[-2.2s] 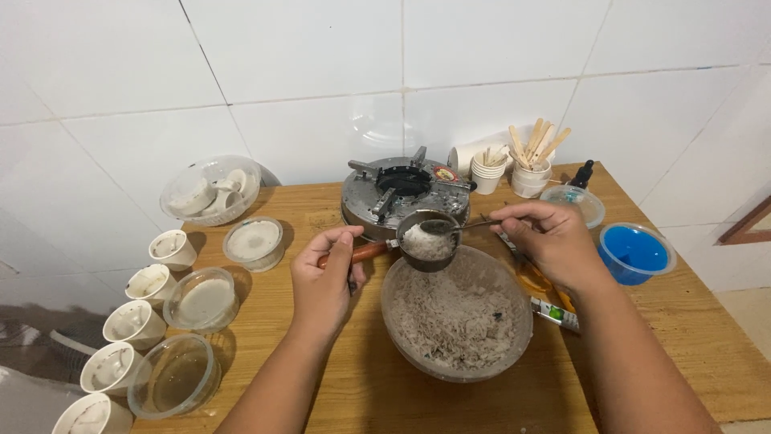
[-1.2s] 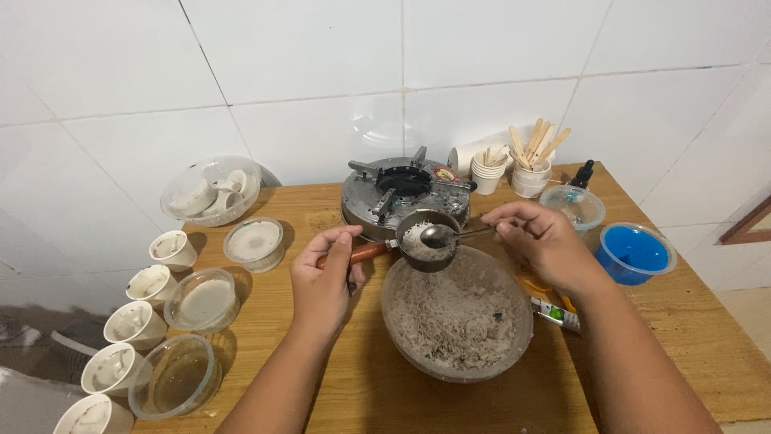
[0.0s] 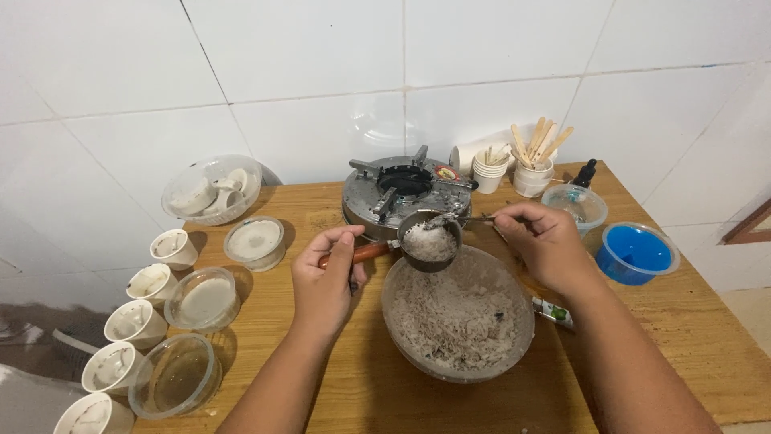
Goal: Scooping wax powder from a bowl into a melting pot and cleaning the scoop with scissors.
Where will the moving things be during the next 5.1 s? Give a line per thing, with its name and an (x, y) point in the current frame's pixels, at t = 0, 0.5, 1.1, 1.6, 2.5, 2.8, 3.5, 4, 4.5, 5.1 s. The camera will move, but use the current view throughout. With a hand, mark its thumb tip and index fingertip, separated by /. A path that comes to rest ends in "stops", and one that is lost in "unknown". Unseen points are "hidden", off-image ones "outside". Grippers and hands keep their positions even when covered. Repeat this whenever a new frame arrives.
small metal melting pot with wooden handle: (429, 241) (427, 239) (410, 228) (411, 229) (406, 224) (411, 230) (415, 234) (427, 242) (436, 251) (434, 252)
metal spoon: (464, 218) (495, 209) (495, 256) (481, 257) (476, 258) (484, 243) (485, 253) (493, 248) (470, 224) (490, 231)
left hand: (350, 236)/(364, 229) (348, 234)/(362, 227) (331, 230)/(341, 222) (331, 232)/(340, 223) (324, 231)/(332, 223) (333, 232)/(342, 225) (338, 233)/(349, 226) (349, 237)/(358, 231) stops
right hand: (499, 221)/(493, 222) (529, 209)/(523, 211) (506, 236)/(499, 223) (498, 222)/(484, 241) (514, 226)/(502, 230) (511, 212)/(496, 221) (503, 222)/(491, 236) (524, 209)/(510, 218) (512, 205)/(493, 207) (542, 202)/(520, 215)

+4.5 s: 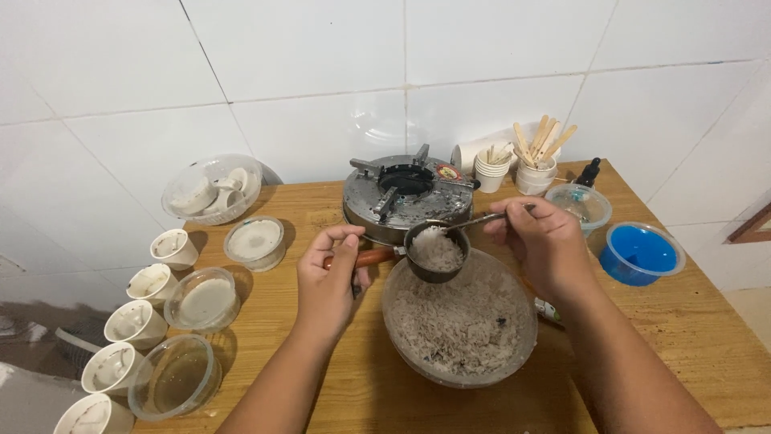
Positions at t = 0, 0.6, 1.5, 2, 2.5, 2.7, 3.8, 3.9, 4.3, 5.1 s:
small metal melting pot with wooden handle: (435, 251) (433, 252) (414, 240) (410, 240) (414, 241) (418, 242) (430, 253) stops
metal spoon: (470, 223) (491, 230) (495, 247) (478, 246) (488, 264) (489, 264) (470, 229) (470, 229) (482, 236) (468, 228)
left hand: (353, 236)/(364, 231) (351, 238)/(360, 229) (333, 234)/(341, 223) (327, 235)/(332, 223) (333, 235)/(341, 225) (338, 236)/(346, 226) (350, 241)/(358, 232) stops
right hand: (512, 204)/(494, 206) (543, 201)/(521, 214) (529, 199)/(516, 215) (516, 215)/(503, 227) (500, 229)/(488, 246) (504, 222)/(492, 237) (533, 208)/(516, 217) (530, 207)/(514, 216) (543, 202)/(520, 217) (531, 207)/(510, 218)

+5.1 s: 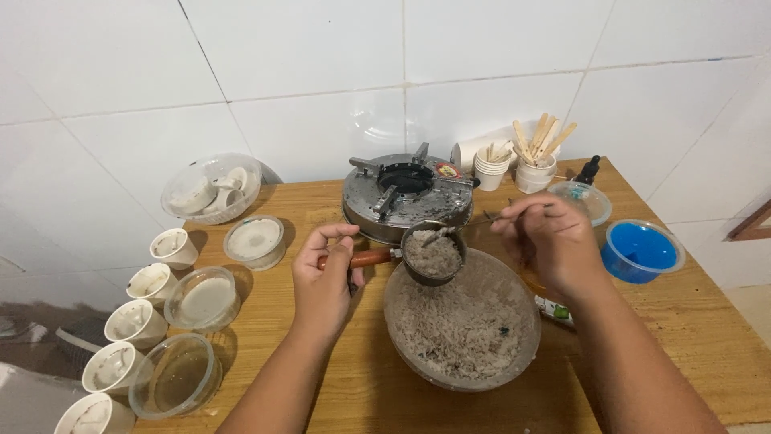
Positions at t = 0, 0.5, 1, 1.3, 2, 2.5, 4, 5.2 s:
small metal melting pot with wooden handle: (431, 253) (423, 247) (410, 235) (401, 231) (425, 290) (442, 315) hidden (440, 311)
metal spoon: (467, 225) (513, 220) (487, 256) (489, 256) (579, 210) (457, 135) (357, 133) hidden
clear plastic bowl of wax powder: (463, 321) (463, 321) (463, 321) (462, 322) (560, 280) (383, 176) (300, 180) (309, 184)
left hand: (350, 242)/(359, 230) (341, 238)/(350, 228) (326, 235)/(332, 223) (316, 235)/(323, 223) (351, 252)/(363, 258) (382, 275)/(401, 272) (380, 267)/(380, 285) (389, 292)/(394, 272)
right hand: (531, 203)/(509, 215) (565, 180)/(540, 197) (494, 252)/(490, 260) (494, 274)/(480, 274) (576, 240)/(579, 243) (442, 159)/(444, 167) (328, 191)/(342, 179) (333, 171)/(367, 161)

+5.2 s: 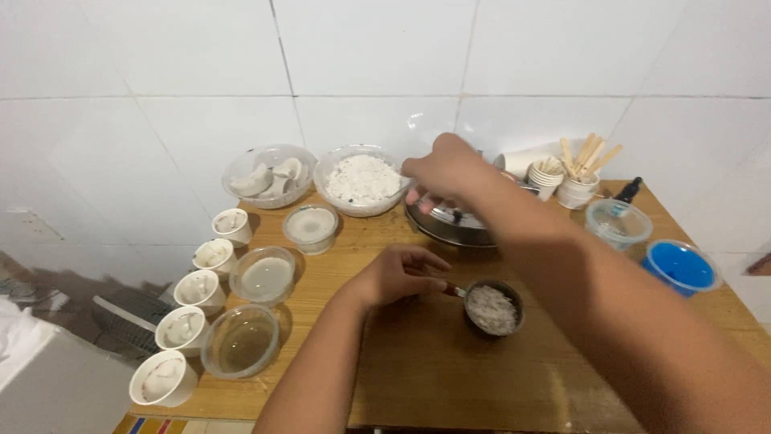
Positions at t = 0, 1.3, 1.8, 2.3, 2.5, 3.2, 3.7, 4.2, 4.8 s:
small metal melting pot with wooden handle: (492, 309) (496, 297) (497, 295) (496, 290) stops
orange-handled scissors: hidden (596, 251) (604, 215) (595, 213) (620, 185) (566, 232) (571, 238) (583, 243) (639, 236)
left hand: (445, 286)/(447, 269) (448, 291)/(450, 279) (450, 287)/(453, 281) (449, 283)/(452, 279) (448, 282)/(452, 278) (448, 279)/(445, 286) (451, 274)/(447, 271) (447, 278)/(443, 273) (448, 274)/(445, 279)
right hand: (406, 169)/(431, 163) (593, 273)/(613, 288) (630, 237)/(618, 247) (614, 219)/(611, 234) (612, 178)/(623, 180) (584, 191)/(563, 194) (601, 196)/(573, 198) (673, 231)/(596, 193) (739, 200)/(646, 199)

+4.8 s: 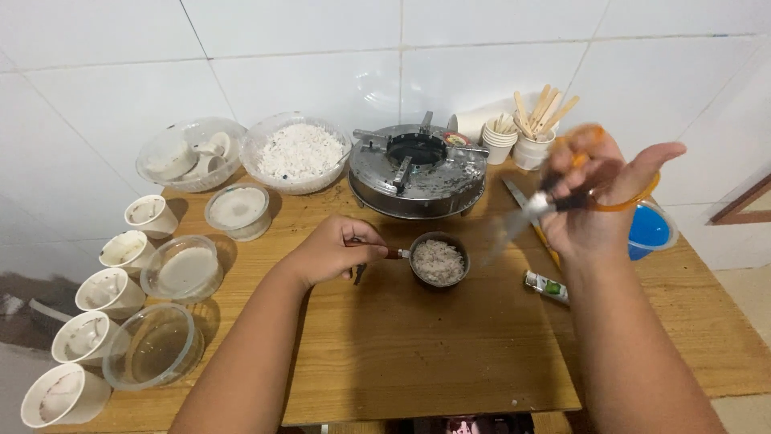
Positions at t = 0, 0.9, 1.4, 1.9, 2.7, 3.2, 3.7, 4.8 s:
orange-handled scissors: (554, 200) (474, 233) (464, 238) (470, 234) (469, 239) (473, 239) (483, 235) (465, 238)
left hand: (386, 251)/(385, 256) (384, 251)/(385, 253) (385, 252)/(386, 252) (396, 259)/(399, 242) (393, 259)/(396, 252) stops
right hand: (678, 148)/(581, 154) (464, 193)/(483, 213) (455, 201)/(466, 208) (472, 192)/(472, 196) (463, 199)/(471, 218) (467, 197)/(477, 219) (484, 189)/(485, 211) (454, 208)/(461, 208)

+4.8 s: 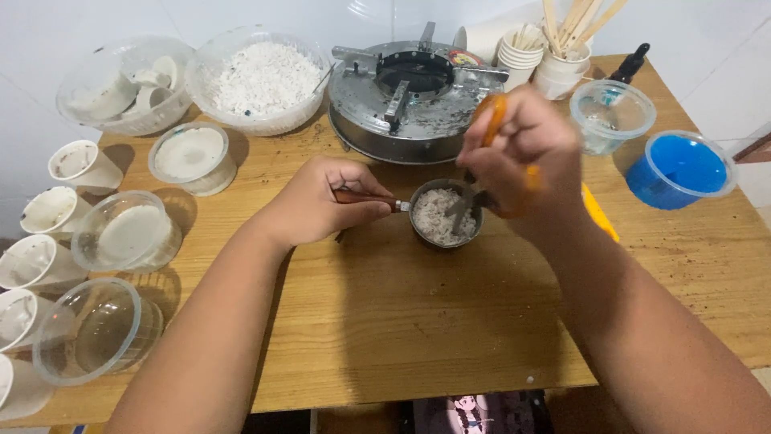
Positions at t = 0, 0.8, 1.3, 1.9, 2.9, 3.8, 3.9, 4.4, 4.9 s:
orange-handled scissors: (478, 187) (488, 180) (489, 182) (477, 190) (484, 187) (492, 182) (499, 184) (509, 179) (501, 179)
right hand: (465, 146)/(474, 146) (528, 143)/(494, 104) (520, 139)/(494, 112) (467, 143)/(483, 151) (482, 126)/(498, 151) (485, 131)/(507, 149) (497, 126)/(511, 148) (526, 115)/(525, 139) (508, 122)/(510, 127)

